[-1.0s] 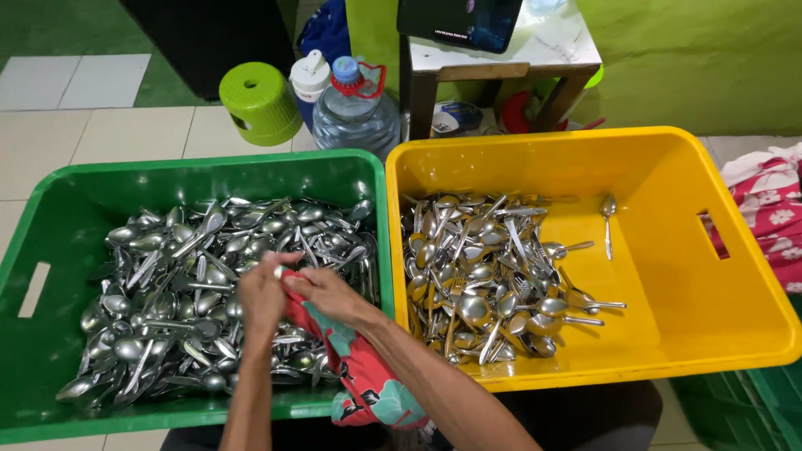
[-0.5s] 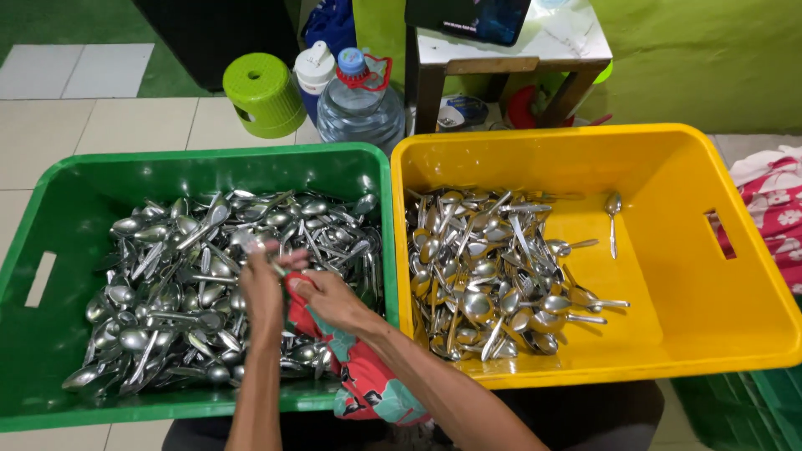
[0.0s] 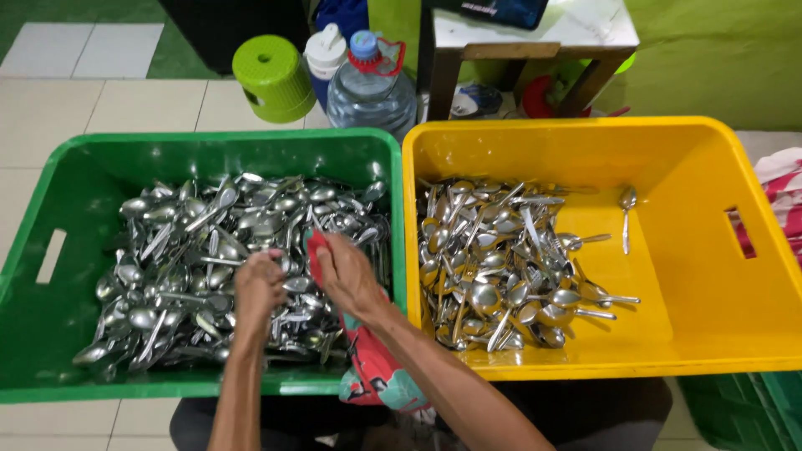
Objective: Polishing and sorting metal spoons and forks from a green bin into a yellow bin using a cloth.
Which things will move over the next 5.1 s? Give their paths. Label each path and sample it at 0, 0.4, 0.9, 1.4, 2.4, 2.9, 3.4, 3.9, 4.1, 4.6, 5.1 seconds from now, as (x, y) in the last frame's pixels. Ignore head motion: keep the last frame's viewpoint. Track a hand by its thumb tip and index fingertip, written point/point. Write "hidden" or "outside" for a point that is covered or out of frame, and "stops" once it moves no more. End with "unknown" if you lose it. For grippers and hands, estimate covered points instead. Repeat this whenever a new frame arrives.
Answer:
metal spoon: (288, 257) (306, 270) (297, 267) (289, 268) (235, 263) (262, 260) (361, 300) (454, 337) stops
left hand: (261, 256)/(279, 253) (288, 299)/(310, 298) (295, 303)/(296, 283) (288, 247)/(299, 239) (202, 243)/(206, 242) (214, 240)/(220, 225) (184, 178)/(205, 148) (281, 258)/(269, 248) (277, 262)/(266, 250) (291, 256)/(291, 241) (299, 221)/(300, 207)
right hand: (315, 258)/(314, 253) (317, 230)/(312, 217) (319, 234)/(309, 224) (291, 283)/(300, 292) (275, 325)/(264, 301) (290, 274)/(280, 256) (291, 319)/(297, 310) (307, 318)/(301, 310) (304, 320)/(306, 307) (300, 329)/(306, 315) (303, 328)/(309, 321)

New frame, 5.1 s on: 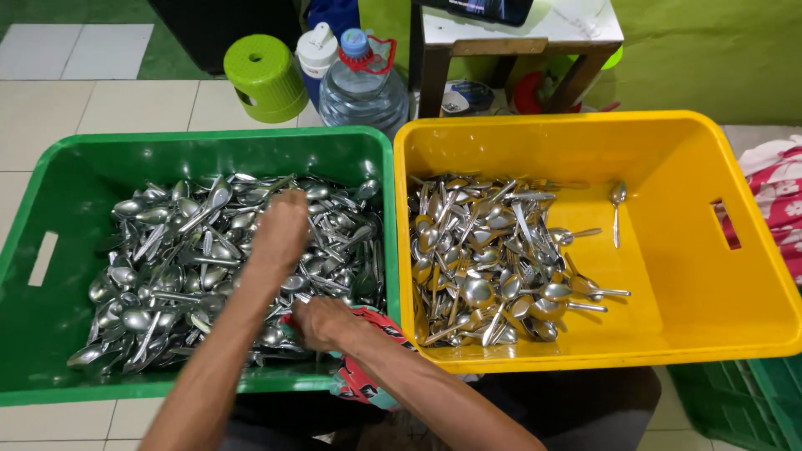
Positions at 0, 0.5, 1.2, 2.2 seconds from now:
red and teal patterned cloth: (366, 357) (355, 334) (361, 352) (350, 341)
metal spoon: (296, 200) (292, 229) (278, 261) (250, 241)
left hand: (295, 220)/(296, 207) (251, 256)/(252, 258) (220, 281)/(223, 282) (225, 217)/(226, 218)
right hand: (300, 327)/(307, 320) (331, 245)/(328, 239) (319, 230)/(321, 219) (283, 272)/(292, 280)

